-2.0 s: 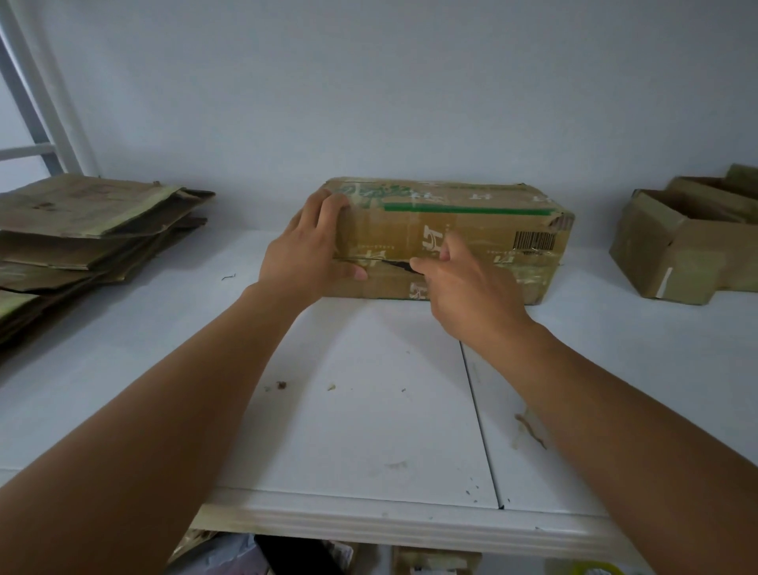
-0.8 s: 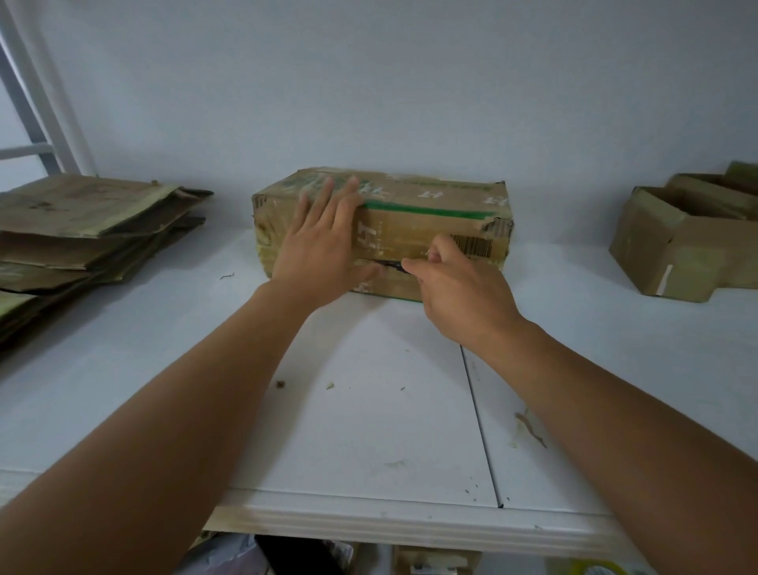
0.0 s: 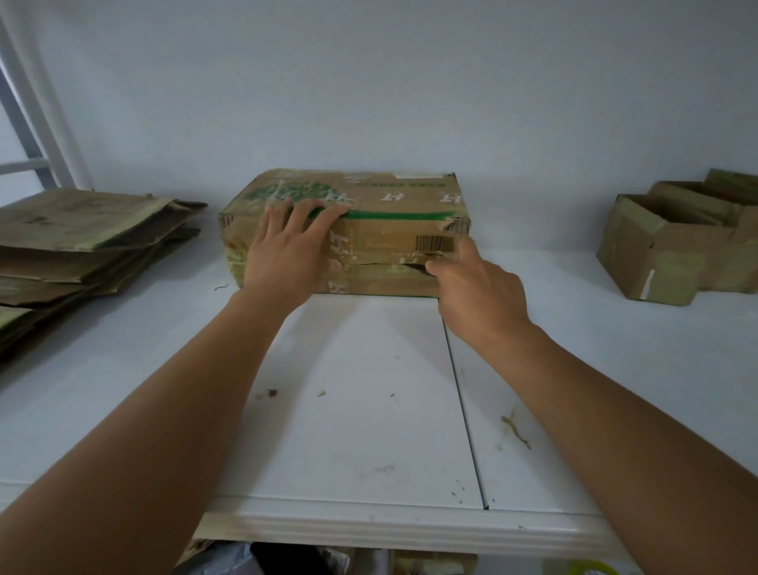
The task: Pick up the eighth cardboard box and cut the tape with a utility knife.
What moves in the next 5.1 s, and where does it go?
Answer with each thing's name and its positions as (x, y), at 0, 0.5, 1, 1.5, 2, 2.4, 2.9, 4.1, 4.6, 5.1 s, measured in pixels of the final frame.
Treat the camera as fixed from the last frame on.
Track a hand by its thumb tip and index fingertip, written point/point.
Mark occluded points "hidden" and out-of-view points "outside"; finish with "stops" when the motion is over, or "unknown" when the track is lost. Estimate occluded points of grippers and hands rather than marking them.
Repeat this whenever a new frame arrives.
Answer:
large cardboard box with green print: (345, 232) (265, 221) (267, 227) (308, 243) (348, 257) (354, 254) (369, 250) (380, 254) (384, 251) (384, 248)
black utility knife: (420, 268) (442, 254) (421, 254) (451, 223) (470, 208) (481, 216) (445, 224) (396, 303) (409, 248) (443, 252)
left hand: (335, 258)/(337, 202) (277, 257)/(262, 193) (336, 255)/(305, 171) (384, 275)/(363, 203) (310, 238)/(232, 188) (297, 264)/(216, 217) (317, 288)/(230, 225) (331, 307)/(238, 224) (304, 281)/(237, 205) (304, 248)/(268, 210)
right hand: (459, 288)/(441, 281) (468, 265)/(450, 253) (442, 262)/(427, 254) (464, 237)/(456, 219) (481, 234)/(482, 223) (488, 239)/(489, 231) (471, 252)/(466, 237) (421, 306)/(430, 322) (435, 258)/(422, 247) (455, 260)/(466, 222)

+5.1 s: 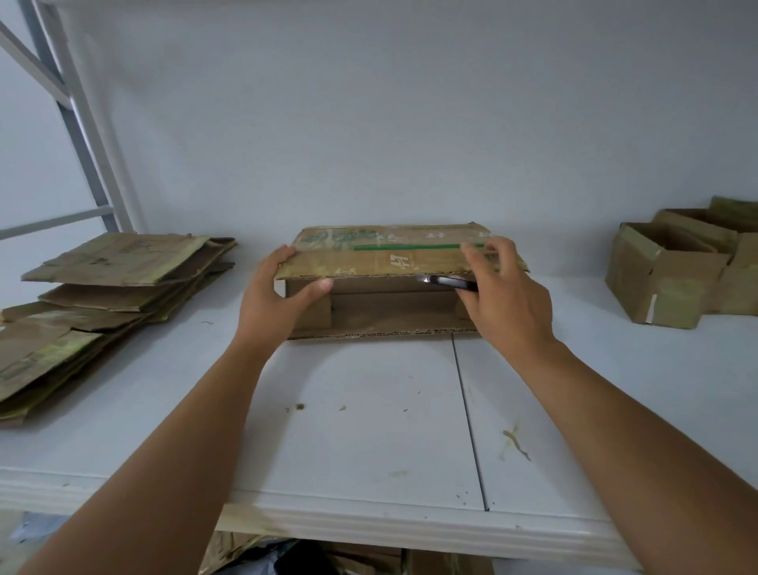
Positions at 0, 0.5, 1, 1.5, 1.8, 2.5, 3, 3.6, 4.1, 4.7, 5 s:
large cardboard box with green print: (397, 280) (398, 280) (399, 283) (387, 288) (368, 289) (377, 325) (371, 326) (368, 335) stops
black utility knife: (450, 282) (496, 270) (474, 275) (483, 287) (484, 303) (465, 304) (442, 321) (436, 340) (425, 348) (420, 354) (419, 351)
left hand: (328, 281)/(297, 249) (317, 246)/(295, 251) (314, 244)/(265, 210) (311, 275)/(236, 223) (242, 287)/(247, 253) (269, 296)/(245, 312) (360, 324)/(336, 299) (373, 345)/(336, 312) (369, 348)/(345, 313) (375, 356)/(361, 319) (375, 358)/(366, 322)
right hand: (461, 290)/(470, 255) (471, 266)/(533, 232) (457, 283)/(516, 250) (462, 300)/(496, 246) (472, 318)/(473, 253) (439, 303)/(443, 309) (442, 321)/(437, 313) (432, 339)/(423, 323) (423, 339)/(409, 322) (419, 348)/(401, 329) (418, 346)/(401, 328)

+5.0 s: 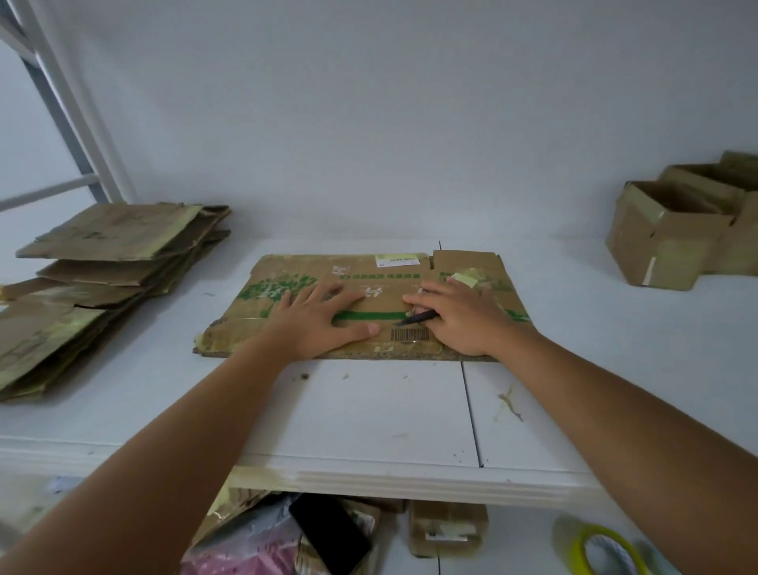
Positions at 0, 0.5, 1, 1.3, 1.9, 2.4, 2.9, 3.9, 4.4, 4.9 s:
large cardboard box with green print: (371, 305) (362, 303) (362, 303) (360, 303) (361, 299) (340, 241) (297, 238) (2, 232) outside (10, 296)
black utility knife: (418, 318) (443, 296) (448, 295) (443, 300) (458, 281) (466, 255) (452, 246) (268, 260) (263, 289) (250, 304)
left hand: (375, 327)/(365, 291) (369, 316)/(347, 284) (341, 304)/(304, 281) (344, 306)/(305, 280) (314, 286)/(247, 271) (268, 257)/(161, 228) (212, 269)/(127, 248) outside (88, 306)/outside (115, 320)/(105, 287)
right hand: (417, 313)/(400, 295) (446, 296)/(428, 281) (452, 294)/(433, 280) (444, 297)/(432, 284) (462, 285)/(466, 263) (474, 239)/(482, 203) (460, 224)/(478, 183) (255, 247)/(254, 202) (246, 274)/(245, 237) (234, 287)/(231, 251)

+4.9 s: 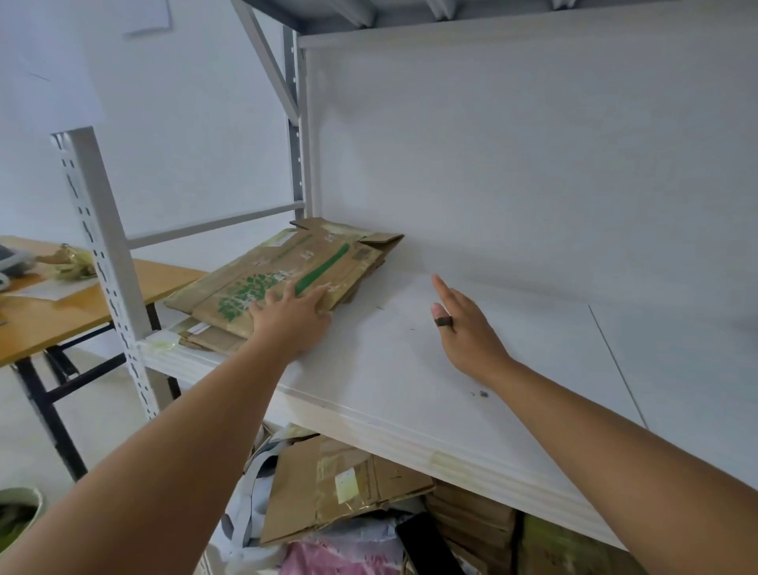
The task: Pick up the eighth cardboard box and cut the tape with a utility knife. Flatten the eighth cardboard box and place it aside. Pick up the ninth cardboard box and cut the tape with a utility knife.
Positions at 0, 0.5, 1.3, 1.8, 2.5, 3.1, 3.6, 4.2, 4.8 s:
large cardboard box with green print: (288, 279) (282, 265) (340, 260) stops
black utility knife: (443, 321) (466, 315) (711, 360) outside outside outside outside (753, 366) (662, 344)
small cardboard box with white label: outside outside outside outside outside outside outside (620, 329) (578, 339)
left hand: (330, 312)/(323, 286) (345, 306)/(329, 268) (607, 351)/(594, 282) outside outside outside outside/(757, 322) (609, 318)/(560, 321) (542, 292)/(527, 278)
right hand: (437, 305)/(435, 276) (464, 299)/(462, 270) (708, 345)/(706, 309) outside outside outside outside (725, 349)/(703, 314) (653, 334)/(638, 317)

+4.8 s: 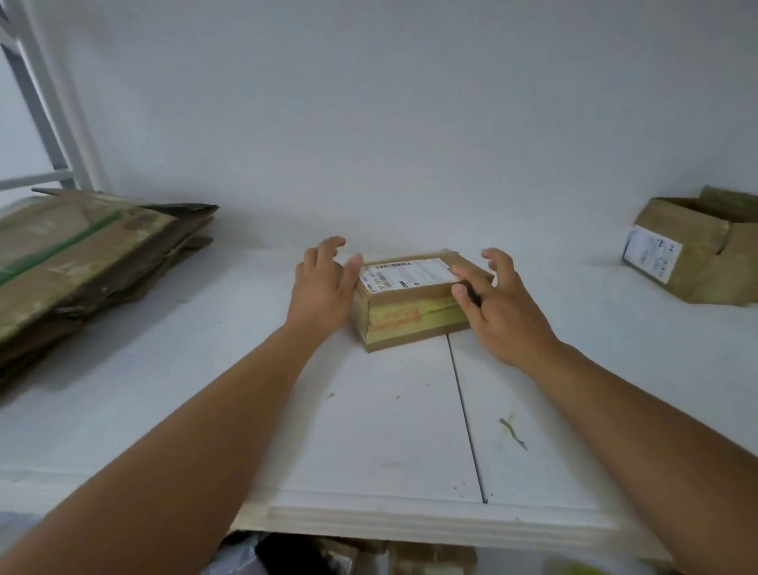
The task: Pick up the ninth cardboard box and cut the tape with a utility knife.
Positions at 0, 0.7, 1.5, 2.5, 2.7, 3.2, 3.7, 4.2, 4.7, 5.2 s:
black utility knife: (473, 293) (433, 303) (470, 319) (418, 306) (433, 297) (434, 288) (430, 289) (452, 275) (466, 295) (456, 301)
small cardboard box with white label: (411, 299) (412, 295) (370, 284) stops
left hand: (355, 255)/(344, 239) (378, 283)/(382, 265) (384, 283)/(375, 266) (387, 295)/(384, 267) (386, 293)/(383, 266) (367, 280)/(383, 265) (363, 264)/(381, 263) (397, 281)/(381, 266) (401, 297)/(382, 270) (396, 297)/(392, 265)
right hand: (460, 285)/(454, 268) (448, 316)/(435, 302) (459, 295)/(436, 292) (429, 310)/(441, 295) (434, 298)/(450, 292) (448, 293)/(455, 289) (442, 293)/(449, 286) (456, 288)/(463, 289) (444, 307)/(443, 312) (433, 311)/(439, 315)

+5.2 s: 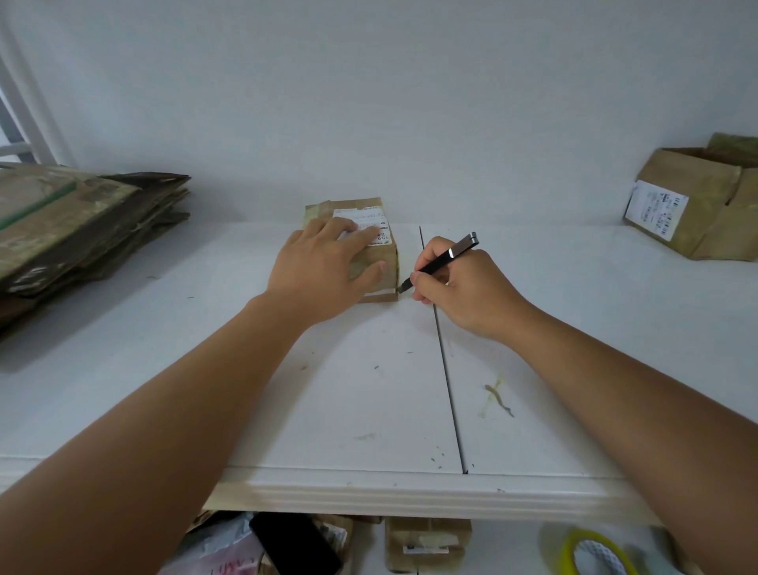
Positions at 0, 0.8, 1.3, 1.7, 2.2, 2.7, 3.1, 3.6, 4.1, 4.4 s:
black utility knife: (439, 262) (440, 254) (443, 244) (451, 237) (475, 231) (483, 228) (491, 228) (468, 244) (442, 262) (435, 266)
left hand: (377, 263)/(372, 229) (373, 268)/(374, 225) (375, 268)/(375, 225) (378, 270)/(378, 227) (386, 283)/(363, 245) (381, 279)/(361, 250) (360, 255)/(345, 249) (336, 239)/(333, 240) (354, 234)/(347, 242) (354, 230)/(360, 239)
right hand: (415, 275)/(420, 279) (415, 264)/(420, 267) (417, 252)/(424, 256) (422, 241)/(429, 246) (444, 236)/(446, 242) (453, 234)/(455, 240) (462, 235)/(462, 240) (439, 259)/(440, 263) (409, 278)/(412, 282) (405, 284)/(408, 287)

